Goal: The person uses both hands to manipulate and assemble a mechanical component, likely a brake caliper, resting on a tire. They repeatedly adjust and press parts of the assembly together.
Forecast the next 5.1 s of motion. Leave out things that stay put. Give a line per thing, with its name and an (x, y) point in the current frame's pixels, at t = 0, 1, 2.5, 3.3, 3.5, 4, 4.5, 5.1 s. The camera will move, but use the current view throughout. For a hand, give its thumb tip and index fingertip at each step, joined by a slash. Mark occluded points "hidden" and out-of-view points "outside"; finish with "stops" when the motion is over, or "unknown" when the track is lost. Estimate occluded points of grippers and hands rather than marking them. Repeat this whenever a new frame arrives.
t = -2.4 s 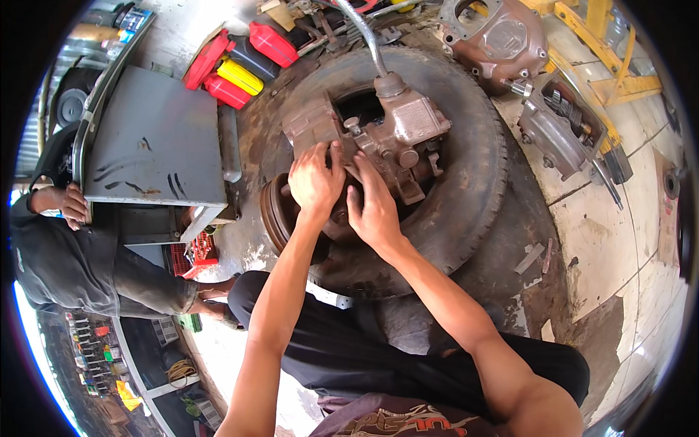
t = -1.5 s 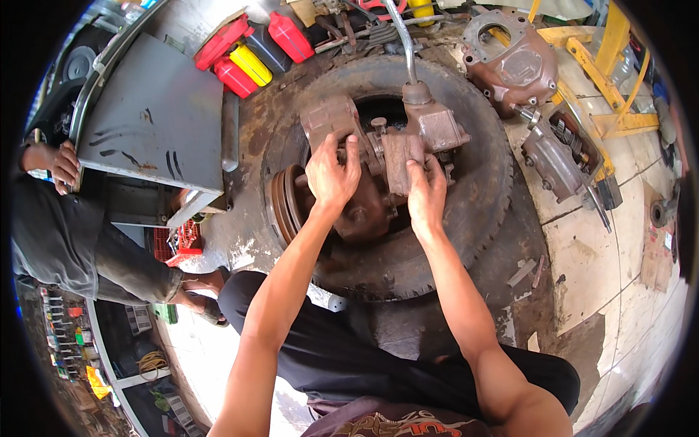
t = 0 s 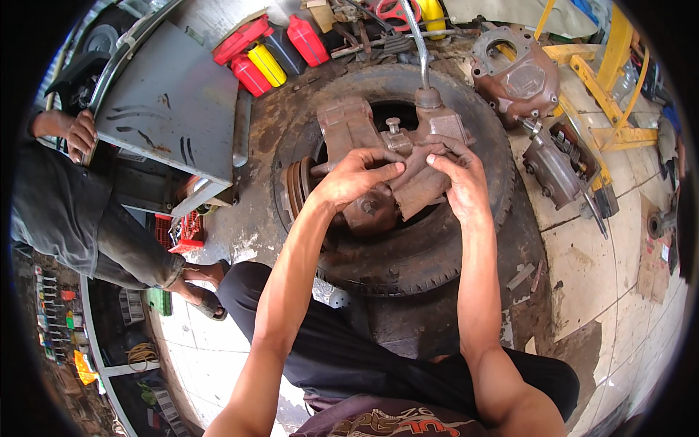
brown sandpaper sheet: (421, 180) (428, 157) (404, 166) (411, 176) (430, 169) (413, 163) (416, 168) (408, 166)
left hand: (400, 168)/(402, 166) (397, 163)/(399, 152) (367, 153)/(362, 144) stops
right hand: (432, 155)/(428, 137) (427, 150)/(422, 141) (397, 168)/(396, 154) (401, 175)/(401, 167) (428, 165)/(428, 161) (404, 163)/(407, 156) (405, 161)/(408, 155) (398, 164)/(399, 158)

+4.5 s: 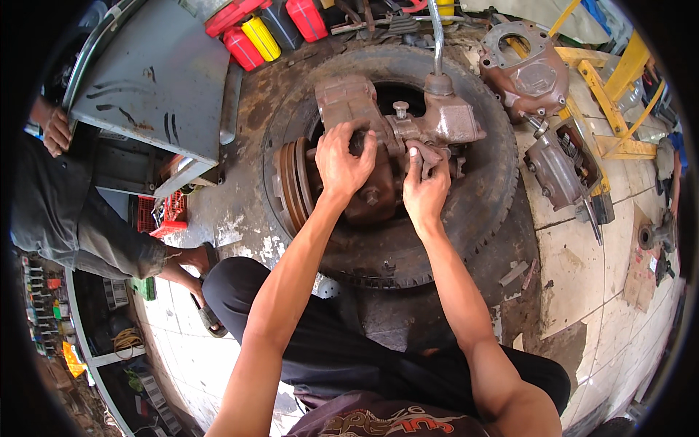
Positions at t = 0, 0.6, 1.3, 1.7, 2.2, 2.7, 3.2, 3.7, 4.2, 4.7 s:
brown sandpaper sheet: (423, 157) (413, 154) (411, 159) (411, 158) (402, 155) (411, 157) (406, 158) (407, 165) (408, 173) (405, 187)
right hand: (412, 149)/(414, 143) (404, 151)/(404, 145) (407, 150)/(404, 142) (408, 152)/(405, 150) (401, 146)/(401, 138) (410, 151)/(408, 148) (408, 156)/(407, 146) (401, 165)/(403, 164) (410, 175)/(413, 150) (405, 207)/(402, 171)

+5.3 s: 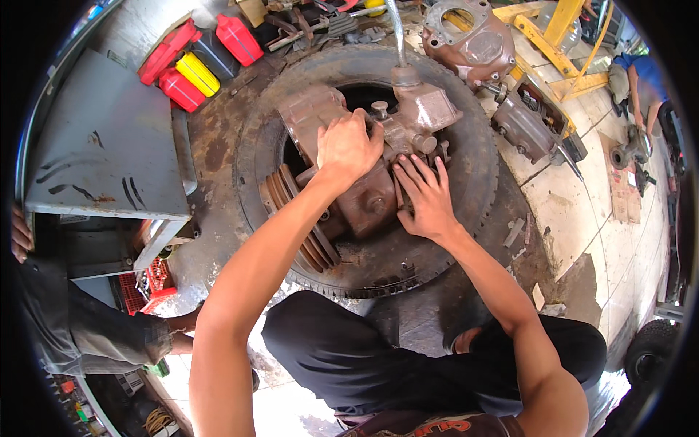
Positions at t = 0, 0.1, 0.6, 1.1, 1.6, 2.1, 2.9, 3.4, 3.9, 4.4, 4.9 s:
brown sandpaper sheet: (403, 186) (408, 189) (407, 185) (400, 178) (396, 185) (397, 176) (395, 176) (394, 173) (404, 183) (397, 173) (396, 176)
left hand: (379, 127)/(362, 126) (387, 131)/(372, 127) (388, 134)/(372, 123) (385, 134)/(369, 121) (398, 195)/(362, 133) (399, 188)/(363, 129) stops
right hand: (400, 208)/(396, 167) (402, 212)/(401, 170) (396, 167)/(409, 156) (392, 164)/(413, 149) (388, 173)/(435, 124) (385, 163)/(408, 100) (386, 163)/(389, 121) (384, 160)/(387, 116) (389, 166)/(387, 117) (386, 168)/(398, 107) (388, 162)/(389, 112)

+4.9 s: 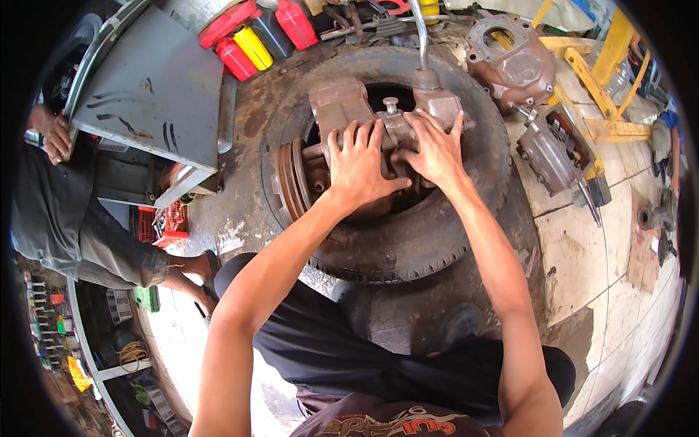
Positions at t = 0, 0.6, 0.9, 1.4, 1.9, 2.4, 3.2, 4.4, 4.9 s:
brown sandpaper sheet: (402, 170) (402, 177) (403, 175) (403, 162) (427, 144) (407, 193) (406, 195) (393, 177) (394, 180)
left hand: (405, 182)/(376, 120) (403, 184)/(374, 120) (405, 185)/(376, 120) (404, 182)/(376, 119) (398, 187)/(375, 132) (402, 196)/(388, 176) (397, 174)/(381, 178) (391, 177)/(367, 126) (379, 173)/(367, 161)
right hand: (398, 157)/(406, 109) (395, 158)/(407, 114) (396, 154)/(405, 115) (393, 152)/(405, 111) (447, 129)/(447, 122) (406, 174)/(413, 174) (407, 171)/(410, 169) (390, 154)/(425, 105) (391, 160)/(418, 107)

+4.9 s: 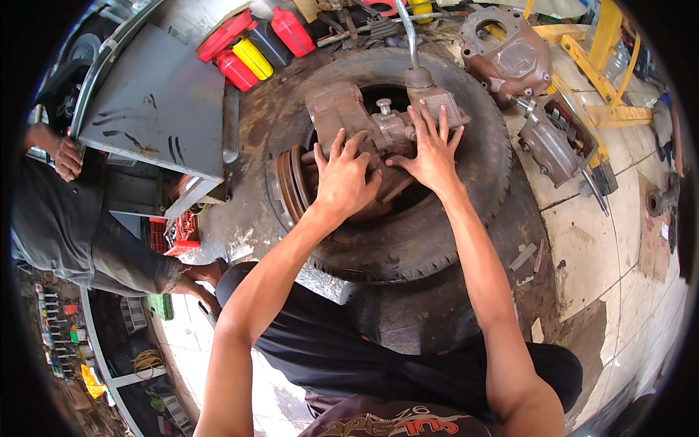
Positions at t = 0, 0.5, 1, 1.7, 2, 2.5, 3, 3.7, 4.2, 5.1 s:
right hand: (388, 160)/(411, 106) (387, 158)/(409, 113) (386, 158)/(404, 115) (389, 155)/(397, 116) (394, 150)/(396, 115) (391, 155)/(393, 117) (393, 156)/(394, 117) (390, 157)/(394, 117) (392, 158)/(393, 118) (407, 151)/(405, 134)

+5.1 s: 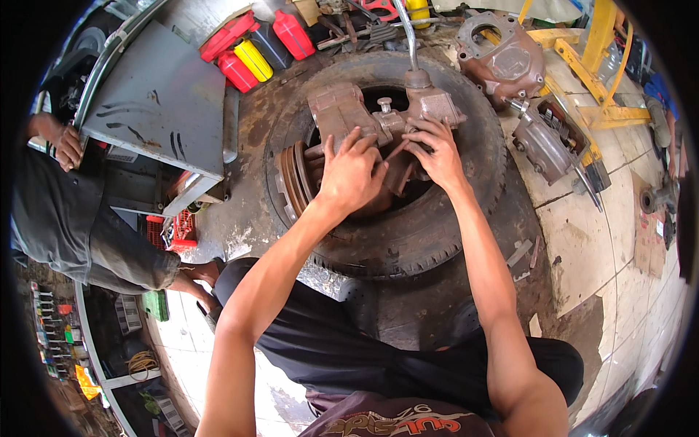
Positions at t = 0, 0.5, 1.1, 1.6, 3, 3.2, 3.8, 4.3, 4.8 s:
brown sandpaper sheet: (399, 168) (401, 187) (392, 180) (390, 174) (392, 171) (394, 170) (389, 170) (386, 171) (391, 166)
right hand: (405, 149)/(404, 133) (412, 172)/(418, 168) (395, 156)/(405, 160) (395, 150)/(402, 148) (393, 147)/(412, 122) (391, 149)/(406, 114) (396, 163)/(395, 144) (393, 158)/(403, 162) (392, 150)/(412, 159)

